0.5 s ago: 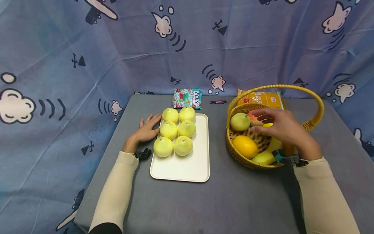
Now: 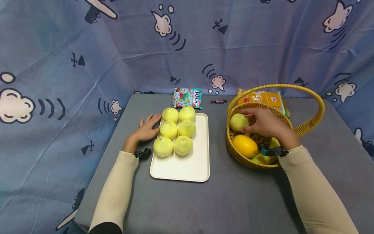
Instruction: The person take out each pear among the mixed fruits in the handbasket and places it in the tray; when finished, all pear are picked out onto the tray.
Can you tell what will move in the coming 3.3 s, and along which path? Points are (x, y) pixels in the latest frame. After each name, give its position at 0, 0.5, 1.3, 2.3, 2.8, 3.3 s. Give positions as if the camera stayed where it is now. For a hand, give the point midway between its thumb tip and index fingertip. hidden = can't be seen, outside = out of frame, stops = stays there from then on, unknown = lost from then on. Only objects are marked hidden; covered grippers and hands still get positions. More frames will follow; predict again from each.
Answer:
yellow-green pear: (240, 123) (239, 125) (247, 130) (191, 162) (175, 167) (173, 167)
right hand: (245, 122) (240, 125) (249, 129) (196, 161) (179, 167) (176, 167)

